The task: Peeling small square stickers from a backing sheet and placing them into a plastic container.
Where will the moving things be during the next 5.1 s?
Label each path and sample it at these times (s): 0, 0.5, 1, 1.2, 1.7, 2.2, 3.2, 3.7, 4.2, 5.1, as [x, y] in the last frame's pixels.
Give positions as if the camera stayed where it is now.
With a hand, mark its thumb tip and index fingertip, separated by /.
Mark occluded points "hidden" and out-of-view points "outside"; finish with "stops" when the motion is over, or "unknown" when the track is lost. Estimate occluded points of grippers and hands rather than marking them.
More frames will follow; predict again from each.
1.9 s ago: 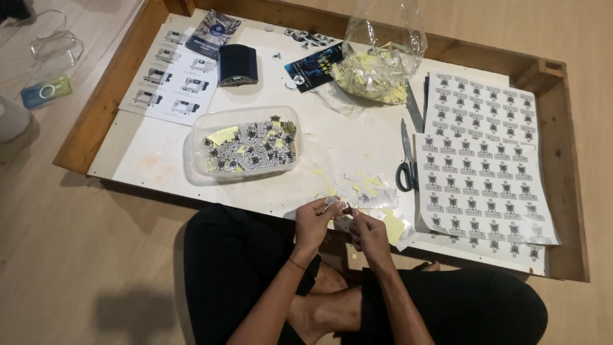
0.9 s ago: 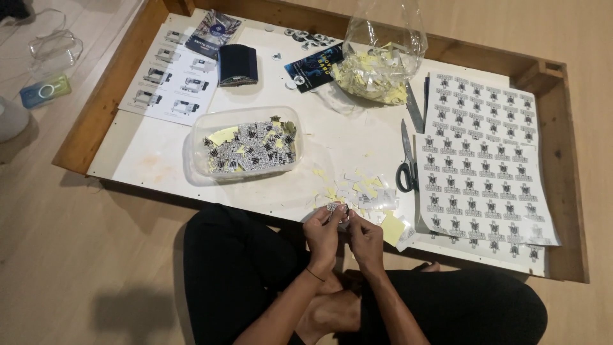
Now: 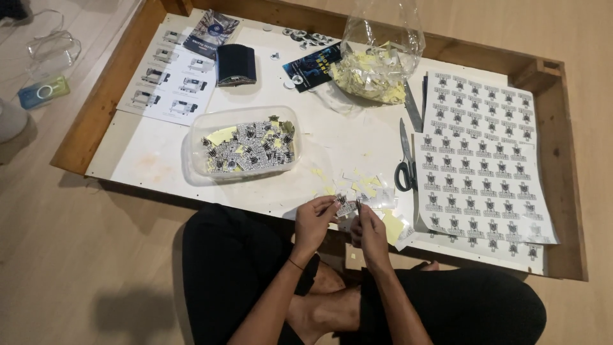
small black-and-white logo sticker: [346, 204] [347, 206] [343, 212] [340, 216] [341, 218] [341, 216] [342, 217] [345, 215] [341, 210] [334, 202]
small dark thread snips: [359, 207] [360, 210] [364, 212] [354, 212] [350, 213] [350, 211] [350, 212] [362, 211] [364, 210] [348, 213]
left hand: [339, 205]/[335, 199] [342, 207]/[340, 201] [343, 212]/[343, 204] [343, 206]/[341, 202] [346, 206]/[341, 202] [348, 206]/[342, 202] [348, 208]/[342, 203] [343, 209]/[336, 189] [352, 216]/[342, 200] [338, 204]/[333, 201]
right hand: [366, 210]/[352, 210] [351, 214]/[348, 213] [351, 214]/[350, 213] [363, 210]/[347, 206] [355, 215]/[346, 206] [354, 214]/[346, 206] [353, 213]/[345, 208] [354, 214]/[351, 214] [355, 212]/[352, 210] [355, 212]/[343, 221]

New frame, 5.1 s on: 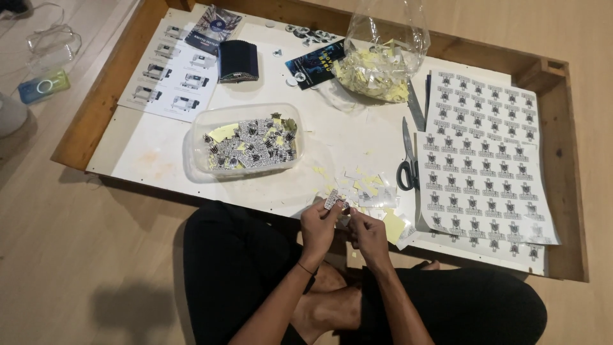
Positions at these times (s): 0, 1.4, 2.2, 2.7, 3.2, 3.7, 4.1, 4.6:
small black-and-white logo sticker: [335, 201] [334, 199] [334, 200] [349, 207] [340, 193] stops
small dark thread snips: [349, 212] [345, 212] [345, 212] [363, 213] [347, 213] stops
left hand: [339, 203]/[334, 200] [337, 202]/[334, 196] [337, 201]/[335, 195] [346, 211]/[338, 204] [336, 201]/[337, 189] stops

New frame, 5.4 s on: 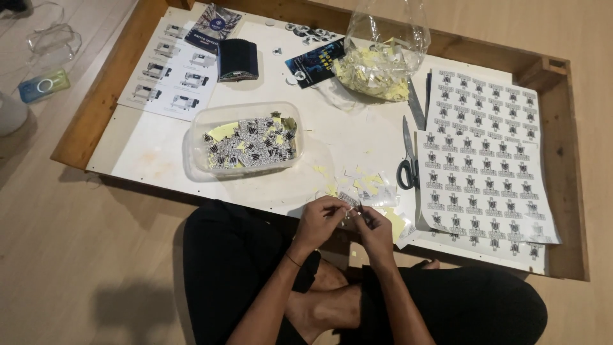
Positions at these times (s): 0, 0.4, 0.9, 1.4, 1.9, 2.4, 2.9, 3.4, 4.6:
small black-and-white logo sticker: [347, 203] [346, 212] [346, 203] [353, 199] [349, 193] stops
small dark thread snips: [362, 210] [363, 209] [360, 212] [365, 208] [353, 205] [346, 208] stops
left hand: [343, 211]/[350, 206] [339, 213]/[349, 213] [343, 202]/[336, 187] [346, 207]/[345, 197] stops
right hand: [349, 212]/[350, 209] [351, 211]/[350, 211] [348, 213]/[348, 211] [354, 210]/[350, 210] [363, 206]/[347, 205] [349, 211]/[337, 212] [349, 212]/[339, 209] [347, 210]/[338, 205] [346, 212]/[337, 211]

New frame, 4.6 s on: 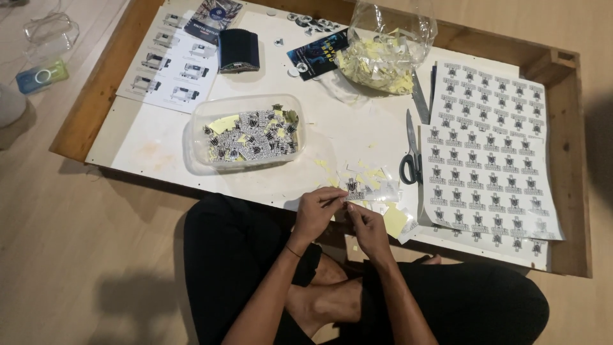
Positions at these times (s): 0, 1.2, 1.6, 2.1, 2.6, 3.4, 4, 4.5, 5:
right hand: [350, 208]/[340, 208] [352, 208]/[342, 207] [353, 206]/[341, 207] [352, 205]/[340, 207] [351, 205]/[338, 215] [349, 208]/[351, 200] [349, 209]/[349, 203] [352, 207]/[345, 202] [351, 204]/[340, 215]

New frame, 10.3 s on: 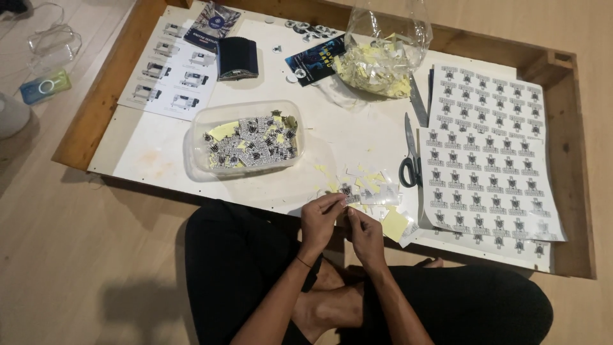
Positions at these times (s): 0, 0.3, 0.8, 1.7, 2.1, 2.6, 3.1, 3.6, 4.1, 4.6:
small black-and-white logo sticker: [349, 195] [351, 195] [351, 195] [350, 194] [351, 195] [350, 194] [347, 195] [347, 195] [357, 204] [361, 198]
small dark thread snips: [349, 210] [347, 209] [347, 209] [347, 210] [349, 210] [349, 210] [348, 210] [349, 209] [373, 209] [376, 208]
left hand: [345, 203]/[344, 195] [343, 200]/[341, 189] [344, 200]/[339, 186] [345, 201]/[341, 194] [348, 203]/[339, 193] [348, 201]/[337, 192] [347, 203]/[336, 194] [344, 206]/[346, 201] [357, 216]/[361, 203] [355, 206]/[352, 195]
right hand: [350, 209]/[338, 220] [351, 210]/[339, 217] [351, 209]/[339, 214] [349, 211]/[336, 217] [349, 209]/[338, 229] [349, 209]/[336, 225] [348, 210]/[335, 226] [354, 209]/[342, 215] [365, 207]/[363, 206] [367, 206]/[366, 205]

